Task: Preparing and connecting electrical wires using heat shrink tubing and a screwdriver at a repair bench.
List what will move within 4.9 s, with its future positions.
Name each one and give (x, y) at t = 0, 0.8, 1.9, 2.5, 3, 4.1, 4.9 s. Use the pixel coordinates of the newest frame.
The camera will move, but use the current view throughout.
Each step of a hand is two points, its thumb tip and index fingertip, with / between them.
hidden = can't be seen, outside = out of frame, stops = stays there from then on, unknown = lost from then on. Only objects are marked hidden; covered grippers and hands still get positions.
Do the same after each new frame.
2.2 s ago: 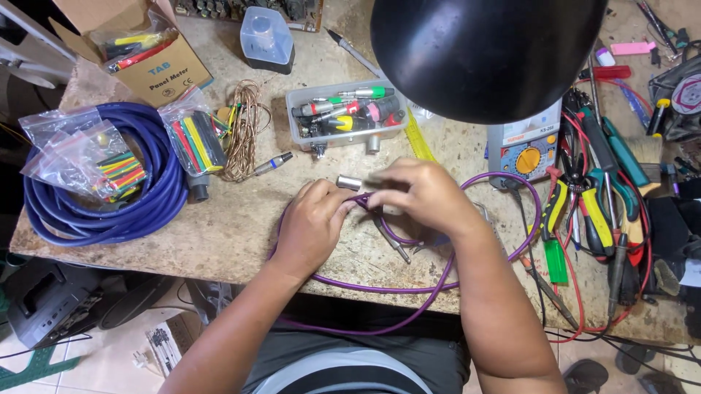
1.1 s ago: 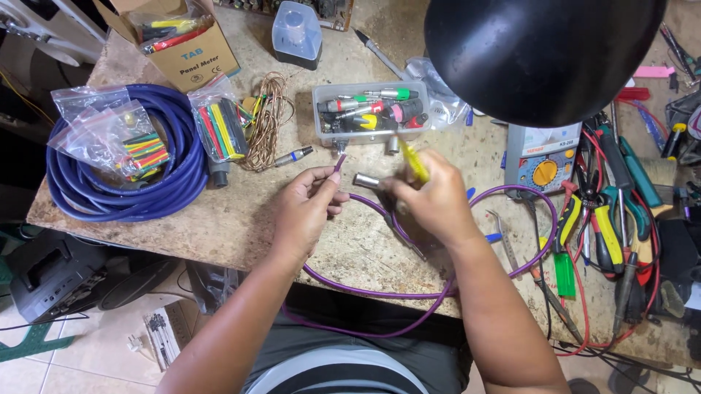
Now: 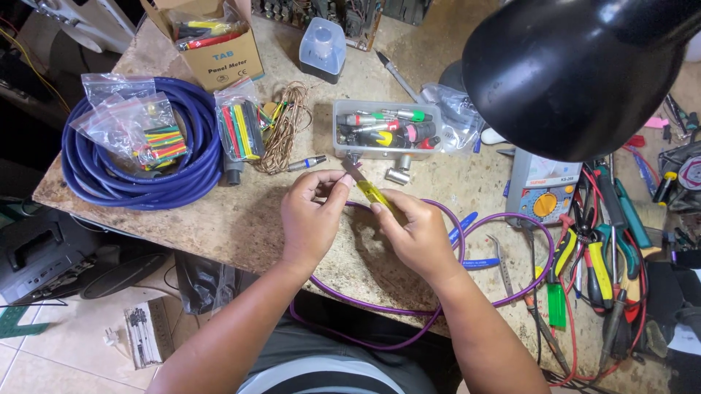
yellow utility knife: (373, 195) (367, 193) (373, 200) (470, 158) (465, 157) (459, 160) (459, 163)
left hand: (349, 182)/(344, 175) (340, 182)/(336, 177) (341, 180)/(339, 176) (364, 196)/(365, 188) (362, 201)/(363, 195) (358, 193)/(359, 185) (353, 190)/(356, 182)
right hand: (377, 209)/(373, 194) (379, 208)/(376, 189) (375, 212)/(371, 192) (466, 170)/(471, 157) (461, 169)/(466, 158) (458, 173)/(467, 158) (454, 175)/(460, 162)

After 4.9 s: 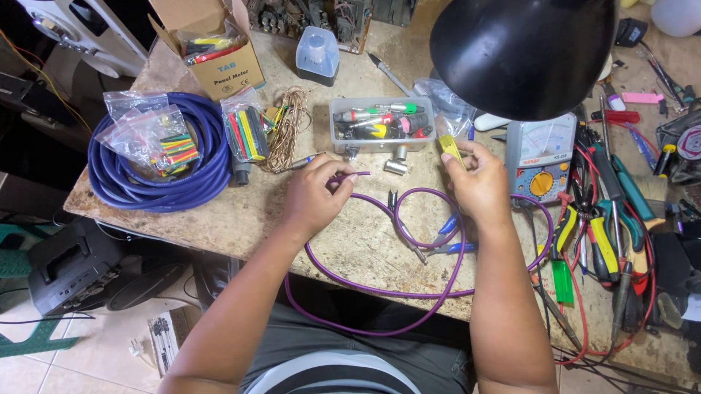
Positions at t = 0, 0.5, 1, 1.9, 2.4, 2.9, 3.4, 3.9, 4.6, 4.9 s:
yellow utility knife: (449, 147) (445, 152) (439, 154) (440, 160) (441, 158) (435, 153) (436, 155) (423, 174) stops
bag of long heat shrink tubes: (244, 130) (244, 130) (244, 130) (213, 30) (210, 3) (224, 35) (228, 42) (221, 49) (210, 61) hidden
fuller bag of short heat shrink tubes: (153, 143) (153, 143) (153, 143) (153, 143) (153, 143) (153, 143) (153, 143) (153, 143) (138, 137) (138, 72)
small bag of short heat shrink tubes: (135, 104) (135, 104) (135, 104) (135, 104) hidden hidden hidden hidden (137, 111) (150, 133)
cardboard panel meter box: (219, 59) (219, 59) (219, 59) (219, 59) (219, 59) (219, 59) (219, 59) (236, 60) (226, 66) (226, 66)
left hand: (351, 180)/(353, 172) (358, 190)/(355, 185) (341, 179)/(340, 169) (183, 41)/(201, 21) outside (204, 45)/(215, 25) (199, 51)/(230, 55) (208, 64)/(239, 69) (127, 159)/(115, 122) (127, 144)/(121, 127)
right hand: (446, 159)/(452, 147) (440, 161)/(452, 148) (442, 162)/(453, 149) (447, 156)/(454, 144) (444, 160)/(451, 150) (436, 162)/(443, 152) (438, 159)/(445, 151) (381, 176)/(385, 163) (175, 142)/(174, 127) (148, 89)/(162, 85)

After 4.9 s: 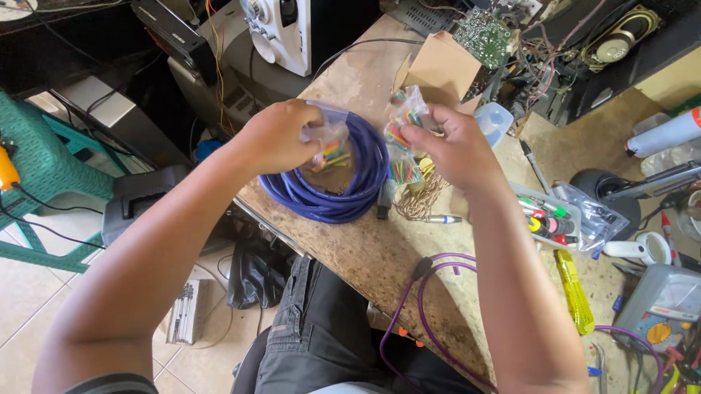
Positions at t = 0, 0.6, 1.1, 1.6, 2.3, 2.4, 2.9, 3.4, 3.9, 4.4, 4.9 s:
fuller bag of short heat shrink tubes: (406, 118) (417, 116) (437, 113) (433, 98) (416, 110) (416, 109) (420, 109) stops
small bag of short heat shrink tubes: (328, 144) (320, 145) (335, 126) (324, 148) (321, 140) (323, 138) (343, 153) (434, 210) (469, 249) (482, 250) (490, 256)
left hand: (317, 153)/(315, 134) (320, 162)/(284, 131) (333, 114)/(325, 108) (414, 77)/(420, 75) (320, 136)/(317, 108) (316, 125)/(314, 115) (340, 135)/(345, 131) (446, 200)/(445, 193) (456, 265)/(464, 213) (459, 247)/(457, 227) (457, 254)/(460, 232)
right hand: (394, 129)/(398, 126) (430, 110)/(435, 107) (458, 104)/(467, 94) (435, 93)/(441, 81) (424, 107)/(433, 128) (432, 117)/(431, 134) (445, 103)/(441, 96) (435, 209)/(448, 178) (483, 253)/(493, 241) (499, 268)/(513, 265) (517, 265)/(527, 262)

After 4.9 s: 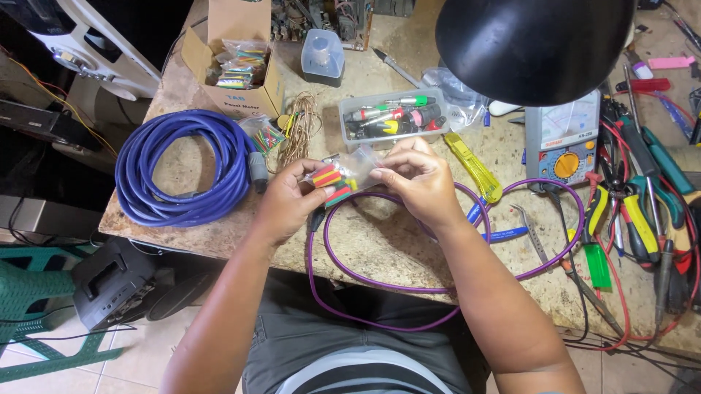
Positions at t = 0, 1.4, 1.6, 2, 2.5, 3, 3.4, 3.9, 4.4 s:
small bag of short heat shrink tubes: (344, 178) (350, 186) (354, 186) (353, 184) (270, 136) (286, 152) (332, 176) (272, 119) (244, 63)
left hand: (333, 190)/(329, 168) (333, 175)/(337, 166) (339, 177)/(341, 171) (340, 187)/(334, 158) (283, 162)/(273, 134) (310, 172)/(298, 150) (348, 202)/(326, 160) (273, 118)/(258, 125) (211, 75)/(215, 39)
right hand: (373, 174)/(379, 166) (365, 193)/(362, 190) (363, 190)/(359, 181) (377, 177)/(376, 169) (384, 165)/(383, 162) (373, 174)/(375, 159) (340, 209)/(337, 173) (346, 203)/(350, 170) (350, 201)/(351, 189)

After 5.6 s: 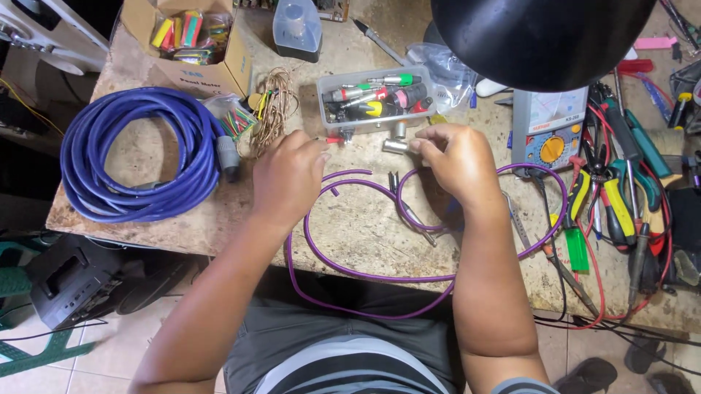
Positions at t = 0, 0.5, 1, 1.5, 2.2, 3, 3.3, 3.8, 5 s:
red heat shrink piece: (334, 140) (334, 140) (334, 140) (352, 139) (357, 147) (363, 145) (364, 146) (362, 151) (334, 179)
left hand: (321, 160)/(324, 150) (330, 147)/(325, 144) (346, 161)/(342, 152) (341, 155)/(342, 152) (328, 148)/(330, 138) (333, 150)/(339, 142) (336, 152)/(341, 143) (335, 153)/(344, 146) (347, 182)/(344, 166)
right hand: (417, 144)/(416, 139) (403, 155)/(406, 153) (375, 163)/(373, 147) (361, 154)/(364, 138) (366, 151)/(369, 150) (367, 147)/(367, 142) (369, 148)/(367, 143) (365, 150)/(363, 141) (354, 181)/(353, 173)

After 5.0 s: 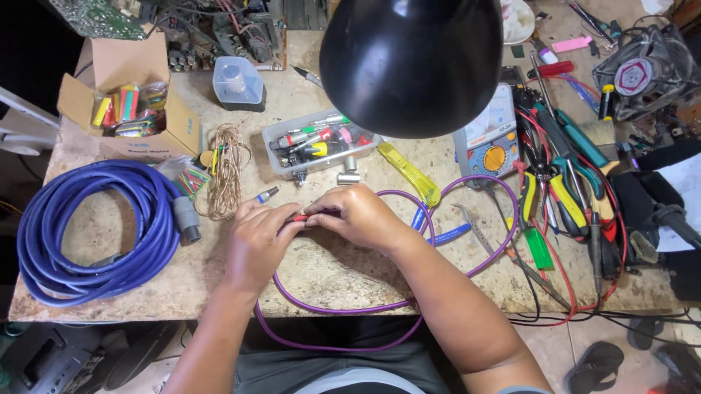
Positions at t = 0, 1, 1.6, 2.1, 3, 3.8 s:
purple cable: (367, 310) (370, 311) (367, 312) (354, 317) (352, 314) (339, 312)
yellow utility knife: (409, 174) (409, 174) (394, 162) (429, 136) (321, 181) (310, 209)
red heat shrink piece: (299, 218) (310, 212) hidden hidden (266, 212) (263, 217)
left hand: (305, 224)/(298, 209) (305, 215)/(308, 206) (267, 197)/(272, 191) (243, 173)/(254, 165) (288, 193)/(286, 191) (286, 201)/(281, 195)
right hand: (309, 222)/(307, 214) (312, 213)/(311, 201) (389, 161)/(402, 139) (418, 143)/(426, 130) (323, 195)/(315, 171) (313, 226)/(308, 197)

